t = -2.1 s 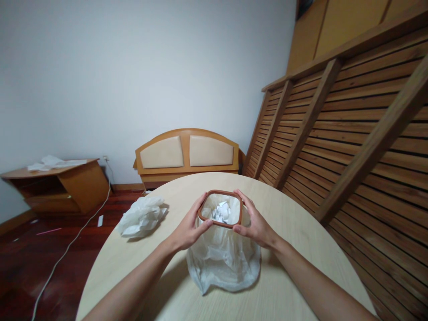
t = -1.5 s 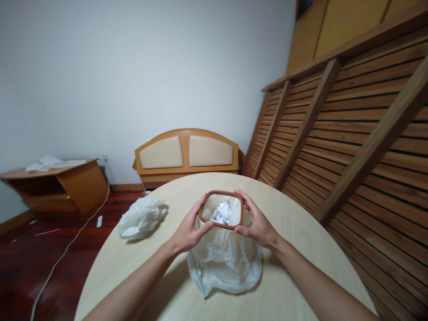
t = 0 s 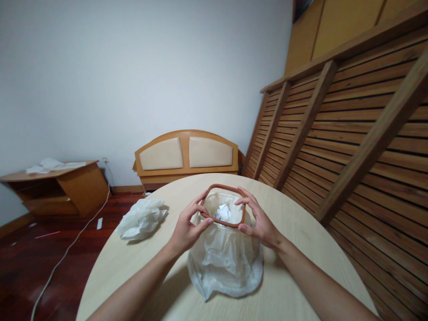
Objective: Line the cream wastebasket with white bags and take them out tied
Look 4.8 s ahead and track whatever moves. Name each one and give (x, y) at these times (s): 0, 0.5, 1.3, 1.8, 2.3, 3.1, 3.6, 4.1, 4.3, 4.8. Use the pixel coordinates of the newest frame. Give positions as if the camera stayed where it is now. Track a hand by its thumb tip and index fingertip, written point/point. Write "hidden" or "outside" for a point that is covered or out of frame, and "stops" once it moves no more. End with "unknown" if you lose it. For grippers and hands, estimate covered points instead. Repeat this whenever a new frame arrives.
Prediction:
brown plastic rim ring: (223, 206) (224, 204) (265, 196) (268, 204) (271, 205) (269, 198) stops
white plastic bag with crumpled paper: (225, 251) (225, 251) (225, 242) (224, 238) (224, 238) (225, 237) (221, 232) (220, 228) stops
cream wastebasket: (223, 233) (223, 233) (222, 225) (220, 223) (220, 223) (220, 222) (219, 219) (218, 215) stops
left hand: (212, 218)/(209, 217) (204, 209)/(204, 201) (213, 223)/(220, 221) (212, 224)/(218, 218) (214, 222)/(221, 218) (216, 225)/(217, 219) (205, 212)/(206, 209) (208, 216)/(209, 199) (206, 215)/(212, 201) (203, 215)/(212, 199)
right hand: (236, 227)/(234, 205) (242, 213)/(238, 212) (261, 201)/(260, 201) (265, 210)/(264, 209) (255, 217)/(258, 207) (263, 211)/(265, 202) (238, 215)/(232, 200) (236, 216)/(230, 198) (236, 219)/(230, 210) (219, 265)/(224, 262)

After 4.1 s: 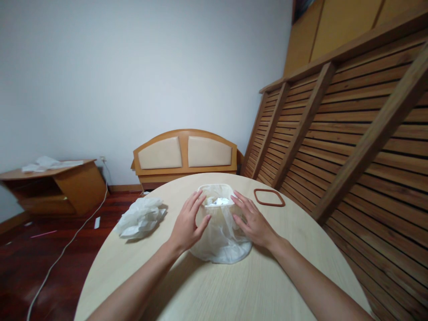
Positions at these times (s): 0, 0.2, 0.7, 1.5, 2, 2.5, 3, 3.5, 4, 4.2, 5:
white plastic bag with crumpled paper: (219, 226) (219, 226) (219, 224) (218, 211) (218, 210) (221, 210) (224, 206) (221, 204) (221, 201) (221, 201) (223, 204)
left hand: (208, 215)/(208, 198) (205, 213)/(211, 200) (203, 214)/(212, 198) (214, 233)/(216, 230) (208, 221)/(208, 223) (205, 221)/(202, 218) (193, 215)/(194, 214) (181, 198)/(181, 198) (180, 193)/(182, 193) (181, 193)/(182, 197) (193, 200)/(197, 200)
right hand: (236, 215)/(230, 197) (236, 218)/(230, 209) (219, 263)/(223, 260) (222, 228)/(220, 229) (236, 219)/(232, 219) (250, 206)/(245, 206) (257, 198)/(259, 202) (254, 209)/(261, 209) (268, 199)/(264, 198) (268, 196)/(266, 195) (266, 196)/(258, 194)

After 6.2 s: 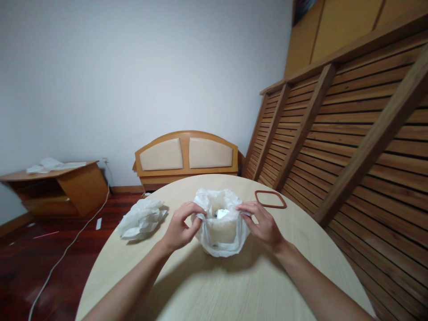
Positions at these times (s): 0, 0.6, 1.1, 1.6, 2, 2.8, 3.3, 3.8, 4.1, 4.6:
white plastic bag with crumpled paper: (221, 222) (220, 222) (221, 224) (222, 230) (222, 229) (226, 224) (225, 233) (230, 226) (230, 227) (230, 219)
left hand: (200, 216)/(206, 217) (204, 215)/(213, 209) (203, 217)/(211, 214) (207, 225)/(213, 225) (207, 225)/(212, 226) (203, 221)/(210, 219) (211, 223)/(219, 218) (212, 225)/(219, 226) (209, 222)/(217, 220) (206, 220)/(210, 220)
right hand: (242, 213)/(237, 209) (235, 221)/(226, 216) (228, 190)/(217, 196) (200, 210)/(200, 200) (199, 201)/(206, 204) (222, 190)/(226, 196) (217, 227)/(220, 235) (225, 197)/(217, 196) (226, 197)/(219, 198) (243, 181)/(237, 181)

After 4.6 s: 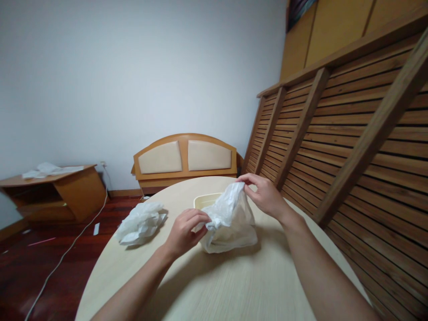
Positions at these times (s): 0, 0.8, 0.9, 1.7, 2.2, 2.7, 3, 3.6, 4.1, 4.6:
white plastic bag with crumpled paper: (230, 222) (226, 212) (226, 210) (226, 210) (226, 210) (209, 212) (206, 211) (209, 202) (210, 198) (217, 200)
left hand: (206, 224)/(210, 223) (195, 222)/(193, 221) (195, 224)/(197, 218) (214, 232)/(217, 218) (210, 220)/(213, 220) (170, 193)/(169, 194) (166, 191)/(163, 194) (163, 192)/(161, 195) (156, 191)/(154, 195) (173, 198)/(170, 200)
right hand: (242, 183)/(236, 184) (248, 182)/(243, 182) (251, 179)/(246, 178) (248, 181)/(244, 180) (247, 180)/(244, 180) (240, 189)/(237, 183) (234, 212)/(238, 209) (252, 194)/(250, 191) (262, 179)/(266, 175) (266, 173)/(268, 170)

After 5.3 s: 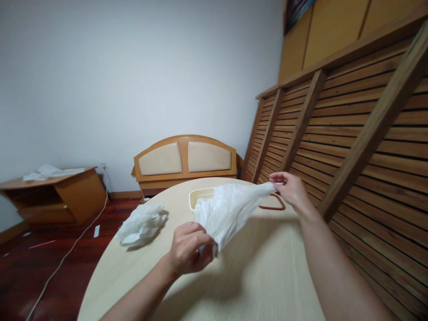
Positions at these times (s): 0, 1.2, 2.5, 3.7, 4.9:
white plastic bag with crumpled paper: (227, 212) (224, 221) (246, 204) (233, 206) (248, 231)
cream wastebasket: (201, 201) (201, 201) (210, 217) (212, 219) (216, 214)
left hand: (209, 241)/(214, 246) (219, 228)/(215, 231) (207, 218)/(210, 208) (205, 217)/(207, 213) (217, 228)/(222, 225)
right hand: (271, 185)/(269, 178) (219, 208)/(224, 193) (268, 174)/(268, 173) (239, 207)/(224, 187) (236, 222)/(227, 203)

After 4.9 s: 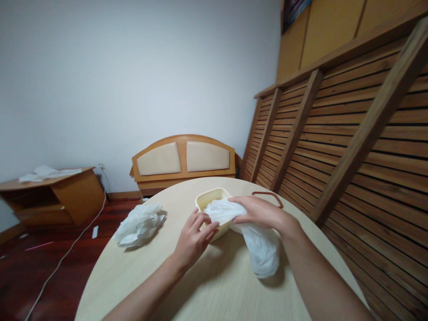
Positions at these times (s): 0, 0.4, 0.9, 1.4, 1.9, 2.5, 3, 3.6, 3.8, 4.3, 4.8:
white plastic bag with crumpled paper: (245, 230) (254, 230) (237, 196) (236, 190) (252, 236) (230, 248) (228, 236) (224, 245) (221, 244) (223, 241) (221, 238)
cream wastebasket: (214, 213) (216, 212) (214, 220) (211, 219) (210, 205) stops
left hand: (214, 228)/(220, 224) (216, 230)/(223, 227) (212, 225)/(213, 224) (201, 211)/(201, 208) (203, 208)/(202, 200) (202, 238)/(212, 228) (216, 252)/(218, 235) (206, 248)/(215, 234) (206, 254)/(208, 234) (216, 250)/(211, 231) (222, 255)/(219, 228)
right hand: (234, 221)/(225, 202) (240, 209)/(228, 206) (249, 175)/(239, 169) (256, 167)/(248, 162) (241, 199)/(229, 199) (233, 236)/(220, 224) (257, 225)/(245, 226) (243, 265)/(229, 225) (237, 256)/(227, 231) (266, 240)/(254, 234) (255, 249)/(244, 222)

